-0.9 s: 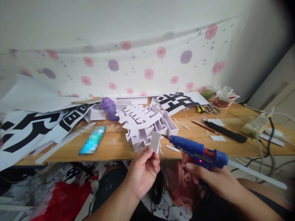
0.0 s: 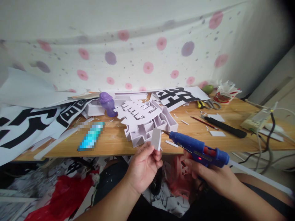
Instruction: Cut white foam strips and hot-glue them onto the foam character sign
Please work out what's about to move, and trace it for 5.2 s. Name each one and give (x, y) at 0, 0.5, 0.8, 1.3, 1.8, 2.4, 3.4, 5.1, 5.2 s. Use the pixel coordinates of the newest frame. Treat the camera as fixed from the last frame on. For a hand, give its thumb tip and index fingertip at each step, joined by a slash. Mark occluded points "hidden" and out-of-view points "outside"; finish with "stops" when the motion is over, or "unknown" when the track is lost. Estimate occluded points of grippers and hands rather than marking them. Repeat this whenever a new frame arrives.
blue hot glue gun: (200, 151) (200, 155) (198, 158) (197, 163) (208, 157) (209, 157) (207, 158) hidden hidden
small white foam strip: (156, 139) (155, 137) (155, 136) (152, 134) (155, 141) (157, 148) (153, 148) (147, 118) (147, 118)
left hand: (154, 147)/(152, 149) (153, 145)/(151, 146) (153, 143)/(152, 144) (150, 142)/(149, 144) (151, 147)/(151, 147) (151, 150)/(152, 151) (145, 148)/(145, 150) (143, 115)/(145, 115) (144, 115)/(146, 116)
right hand: (185, 162)/(189, 163) (185, 167)/(193, 170) (183, 172)/(188, 170) (183, 175)/(192, 179) (190, 173)/(196, 174) (196, 171)/(201, 179) (195, 176)/(207, 185) unknown

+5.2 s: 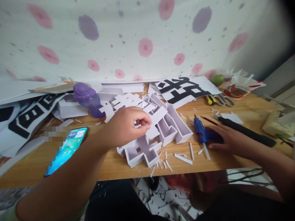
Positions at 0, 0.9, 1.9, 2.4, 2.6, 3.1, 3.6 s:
small white foam strip: (153, 131) (155, 136) (151, 139) (151, 139) (151, 139) hidden hidden
left hand: (147, 125)/(151, 127) (147, 121)/(149, 122) (146, 134)/(146, 138) (147, 136)/(146, 137) (148, 137)/(146, 139) (148, 135)/(146, 140) (149, 137)/(148, 138)

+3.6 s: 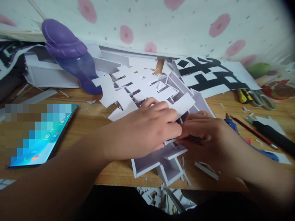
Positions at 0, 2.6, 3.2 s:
left hand: (168, 138)/(167, 140) (168, 131)/(163, 136) (171, 128)/(171, 132)
right hand: (179, 138)/(177, 145) (258, 153)/(256, 145) (271, 172)/(260, 169)

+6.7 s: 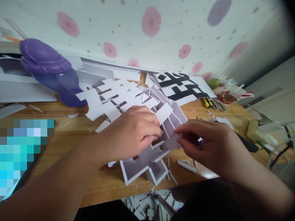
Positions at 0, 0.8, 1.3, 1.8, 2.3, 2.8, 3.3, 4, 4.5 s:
small white foam strip: (173, 142) (165, 145) (181, 139) (209, 167) outside hidden hidden outside outside
black utility knife: (247, 143) (247, 143) (247, 143) (247, 143) (247, 143) (247, 143) (247, 143) (234, 131) hidden
left hand: (155, 133)/(161, 141) (154, 139)/(156, 148) (158, 140)/(157, 145) (164, 139)/(177, 141) outside unknown
right hand: (182, 139)/(176, 137) (171, 144)/(171, 143) (194, 137)/(192, 135) (217, 155)/(214, 156) outside unknown

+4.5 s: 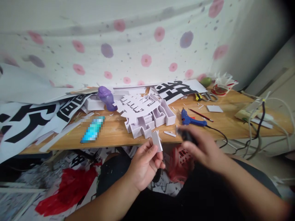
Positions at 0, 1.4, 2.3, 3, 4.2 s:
small white foam strip: (157, 142) (160, 147) (155, 158) (158, 158) (160, 166)
black utility knife: (188, 136) (175, 159) (170, 173) (173, 171) (172, 169)
left hand: (157, 146)/(156, 150) (158, 151)/(160, 158) (154, 161)/(156, 169) (157, 160)/(159, 169) (159, 172)/(165, 177)
right hand: (185, 139)/(181, 126) (170, 170)/(173, 158) (168, 186)/(171, 171) (170, 185)/(172, 169) (172, 184)/(172, 168)

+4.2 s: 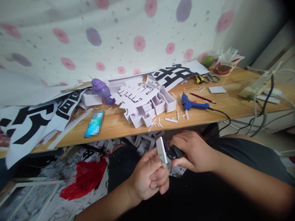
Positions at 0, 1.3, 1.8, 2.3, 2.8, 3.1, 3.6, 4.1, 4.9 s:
small white foam strip: (161, 150) (161, 152) (165, 157) (166, 161) (167, 165) (167, 169) (156, 163) (158, 159) (162, 166)
black utility knife: (174, 152) (175, 157) (178, 157) (179, 158) (177, 153) (176, 152) (171, 152) (171, 161) (172, 154)
left hand: (161, 156)/(167, 160) (161, 160)/(167, 163) (164, 163)/(171, 167) (166, 167)/(175, 170) (167, 172)/(176, 178) (170, 183)/(176, 190) (156, 166)/(162, 172) (158, 165)/(166, 169) (161, 171)/(167, 180)
right hand: (174, 166)/(174, 152) (174, 171)/(174, 156) (178, 172)/(176, 156) (179, 175)/(177, 157) (176, 169)/(175, 152) (174, 160)/(174, 148) (169, 162)/(169, 155) (170, 175)/(170, 160) (170, 168)/(170, 155)

